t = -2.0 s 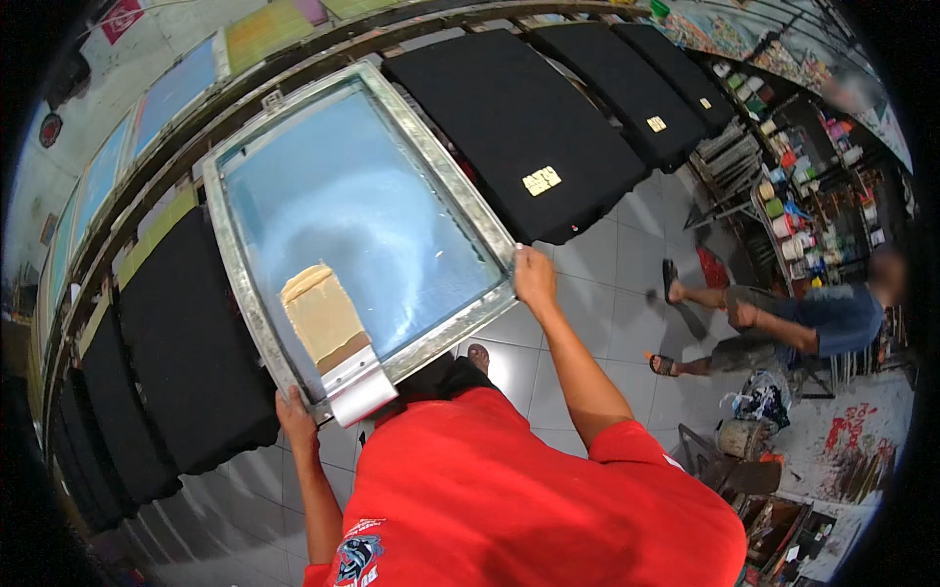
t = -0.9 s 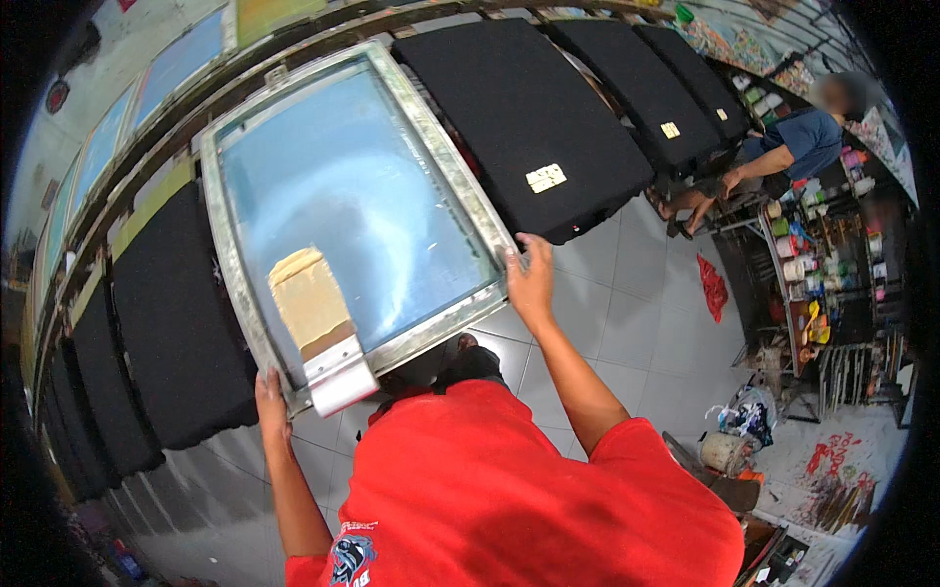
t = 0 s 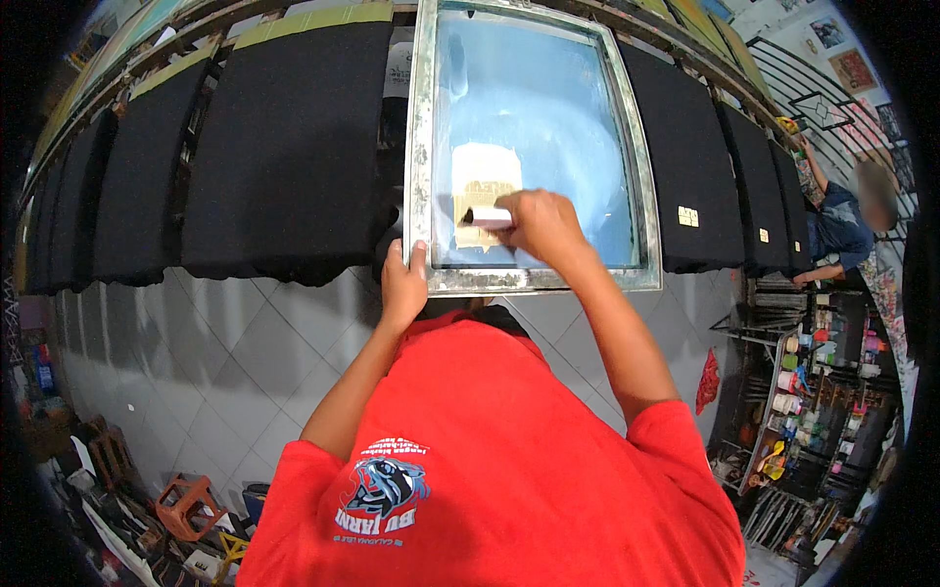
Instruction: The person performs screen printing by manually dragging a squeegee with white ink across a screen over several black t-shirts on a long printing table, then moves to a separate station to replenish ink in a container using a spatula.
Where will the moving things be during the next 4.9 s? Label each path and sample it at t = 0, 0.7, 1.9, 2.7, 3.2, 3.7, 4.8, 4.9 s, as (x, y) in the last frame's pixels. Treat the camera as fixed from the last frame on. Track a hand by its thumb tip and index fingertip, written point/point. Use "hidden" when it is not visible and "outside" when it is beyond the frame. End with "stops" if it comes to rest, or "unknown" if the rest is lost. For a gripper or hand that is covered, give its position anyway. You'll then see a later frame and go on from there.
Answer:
squeegee with metal handle: (489, 220) (484, 158) (491, 257) (493, 260) (487, 136) (490, 266) stops
right hand: (503, 229)/(507, 217) (507, 164)/(501, 157) (509, 270)/(505, 256) (513, 273)/(506, 255) (507, 149)/(507, 137) (491, 293)/(493, 262) (672, 242)/(661, 258) (673, 246)/(661, 263)

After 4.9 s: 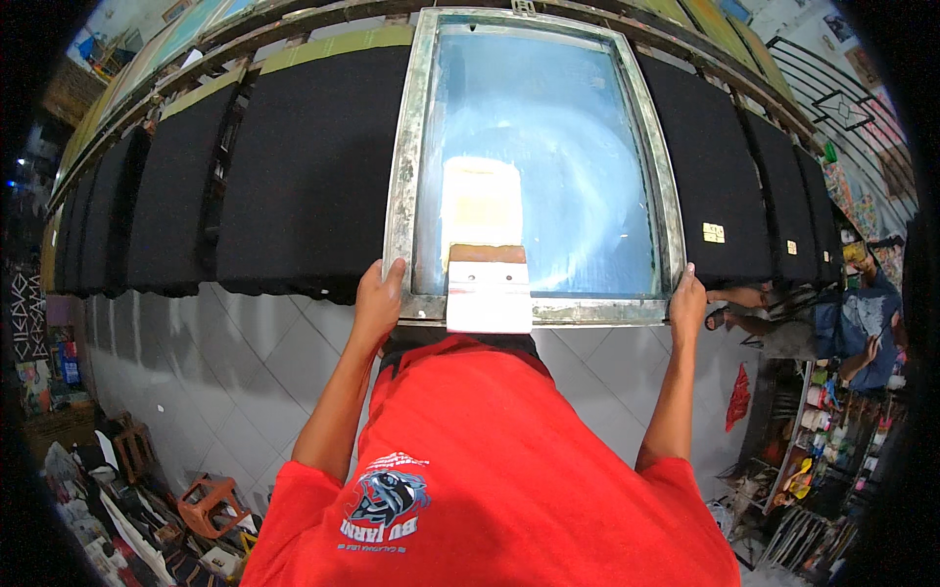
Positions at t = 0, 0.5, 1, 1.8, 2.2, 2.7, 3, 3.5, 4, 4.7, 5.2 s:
metal screen printing frame with blue mesh: (532, 161) (456, 171) (435, 174) (426, 164) (427, 163) (421, 162) (415, 158) (408, 158) (412, 169) stops
squeegee with metal handle: (488, 289) (373, 268) (367, 270) (389, 268) (392, 270) (381, 265) (388, 251) (392, 183) (390, 228) (395, 195) (386, 267)
left hand: (398, 258)/(399, 267) (318, 243)/(329, 245) (311, 246)/(321, 249) (322, 247)/(329, 248) (326, 245)/(332, 246) (327, 244)/(333, 248) (334, 243)/(339, 246) stops
right hand: (691, 264)/(678, 282) (565, 253)/(557, 265) (546, 254)/(541, 266) (563, 248)/(559, 259) (559, 246)/(556, 258) (378, 309)/(377, 270) (384, 274)/(376, 247) (384, 190)/(380, 187) (380, 236)/(381, 229) (384, 210)/(382, 199) (371, 277)/(367, 266)

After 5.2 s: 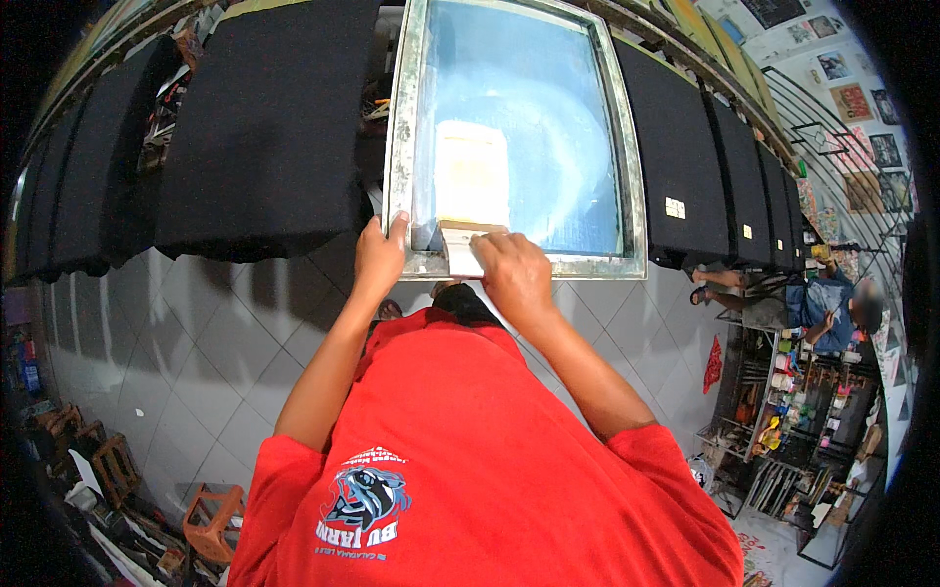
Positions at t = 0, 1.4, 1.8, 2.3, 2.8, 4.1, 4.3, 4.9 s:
metal screen printing frame with blue mesh: (517, 129) (522, 127) (520, 123) (525, 132) (444, 133) (421, 128) (417, 128) (412, 125)
squeegee with metal handle: (472, 248) (471, 246) (468, 248) (464, 252) (356, 238) (361, 238) (363, 240) (358, 231)
left hand: (402, 213)/(395, 225) (398, 212)/(391, 220) (392, 216)/(392, 225) (386, 218)/(387, 223) (294, 215)/(301, 219) (299, 218)/(305, 220) (301, 220)/(305, 224) (307, 214)/(306, 223)
right hand: (485, 263)/(483, 249) (458, 292)/(474, 236) (646, 240)/(657, 245) (649, 248)/(635, 262) (553, 230)/(541, 242) (555, 226)/(544, 237) (550, 223)/(544, 230) (367, 265)/(357, 236)

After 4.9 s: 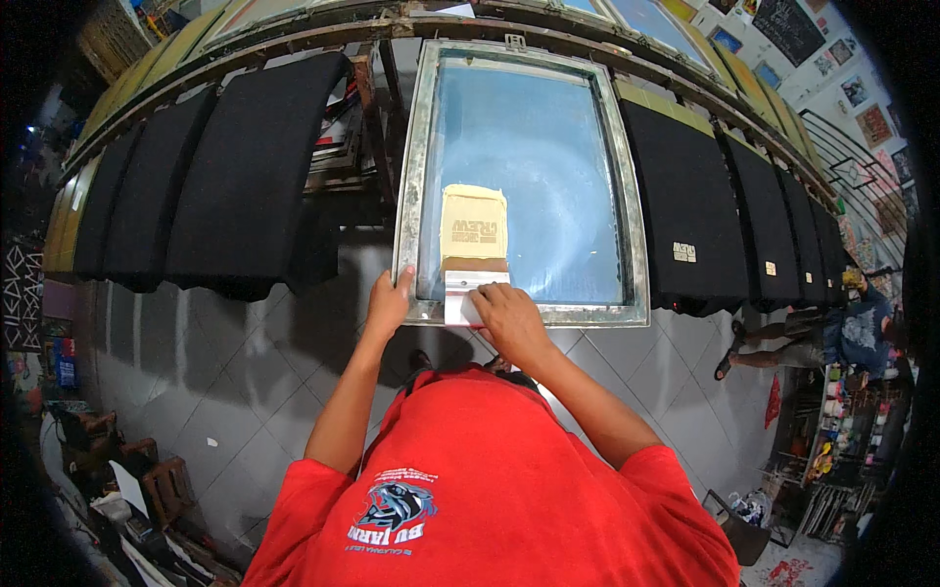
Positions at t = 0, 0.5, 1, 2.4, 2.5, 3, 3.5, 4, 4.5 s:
metal screen printing frame with blue mesh: (521, 181) (517, 174) (515, 186) (512, 194) (514, 194) (519, 186) (521, 186) (521, 191) (318, 189)
squeegee with metal handle: (474, 291) (477, 197) (470, 261) (469, 238) (471, 226) (470, 293) (475, 302) (476, 309) (236, 299)
left hand: (409, 268)/(402, 278) (417, 269)/(408, 277) (416, 268)/(409, 277) (415, 270)/(409, 281) (416, 269)/(408, 280) (416, 265)/(410, 274) (408, 267)/(406, 277) (399, 272)/(399, 281) (198, 272)/(210, 275)
right hand: (484, 327)/(476, 295) (495, 202)/(494, 198) (492, 265)/(493, 257) (488, 248)/(479, 238) (488, 234)/(481, 225) (489, 302)/(484, 286) (526, 306)/(563, 263) (658, 284)/(649, 300) (420, 285)/(423, 294)

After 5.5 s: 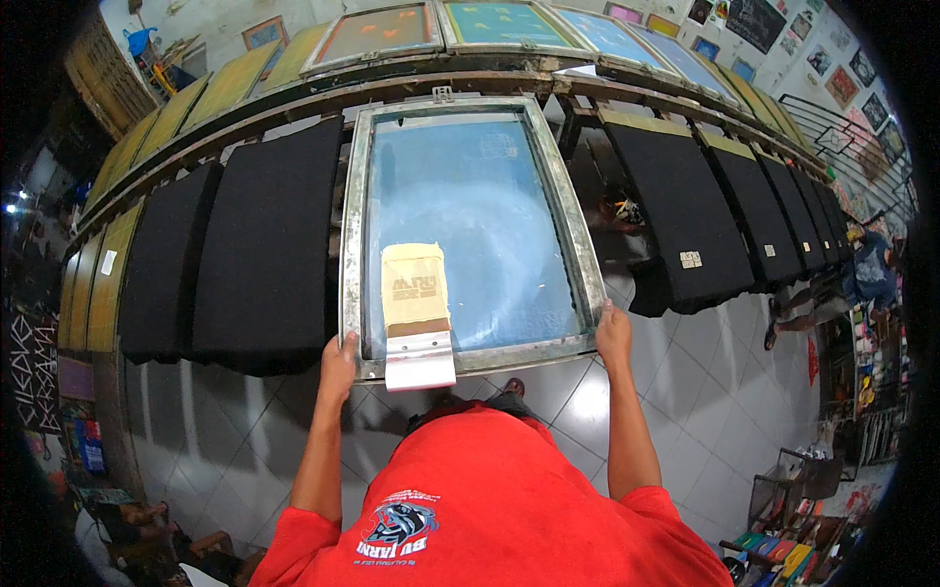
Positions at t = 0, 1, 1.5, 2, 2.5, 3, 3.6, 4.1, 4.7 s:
metal screen printing frame with blue mesh: (466, 232) (462, 226) (451, 228) (447, 230) (446, 236) (450, 233) (449, 240) (452, 237) (455, 233)
squeegee with metal handle: (419, 354) (418, 353) (409, 334) (404, 276) (402, 304) (404, 253) (404, 277) (407, 333) (428, 351)
right hand: (609, 300)/(602, 314) (470, 383)/(472, 339) (434, 331)/(430, 322) (429, 282)/(429, 275) (432, 314)/(424, 301) (427, 259)/(426, 253) (429, 279)/(422, 274) (437, 340)/(427, 325) (597, 308)/(615, 312)

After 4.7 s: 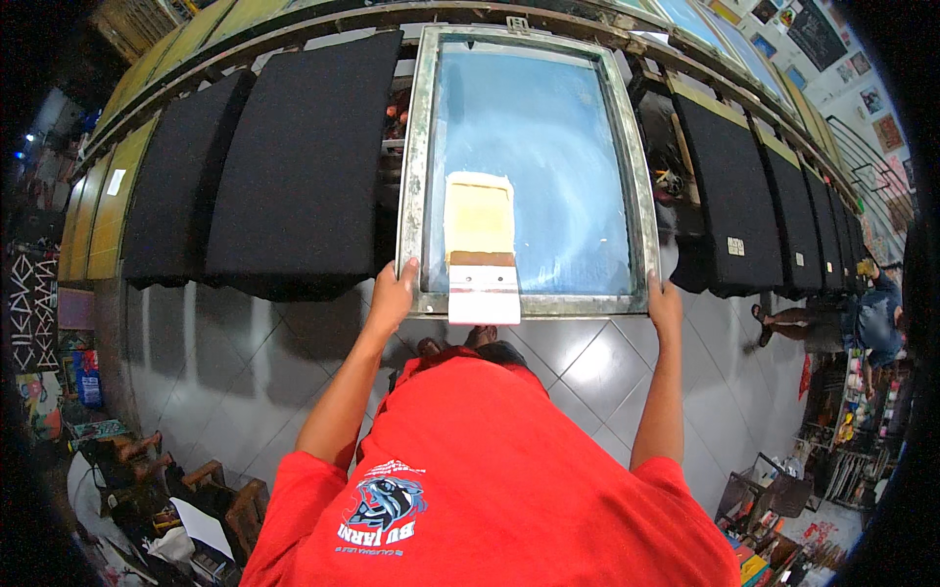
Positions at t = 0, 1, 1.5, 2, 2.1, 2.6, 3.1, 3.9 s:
squeegee with metal handle: (483, 288) (478, 282) (483, 285) (480, 285) (480, 286) (478, 273) (469, 184) (472, 270)
right hand: (650, 271)/(662, 277) (657, 262)/(646, 277) (659, 265)/(649, 277) (648, 261)/(650, 263) (621, 267)/(634, 252) (499, 289)/(492, 270) (488, 189)/(484, 186) (495, 274)/(493, 267)

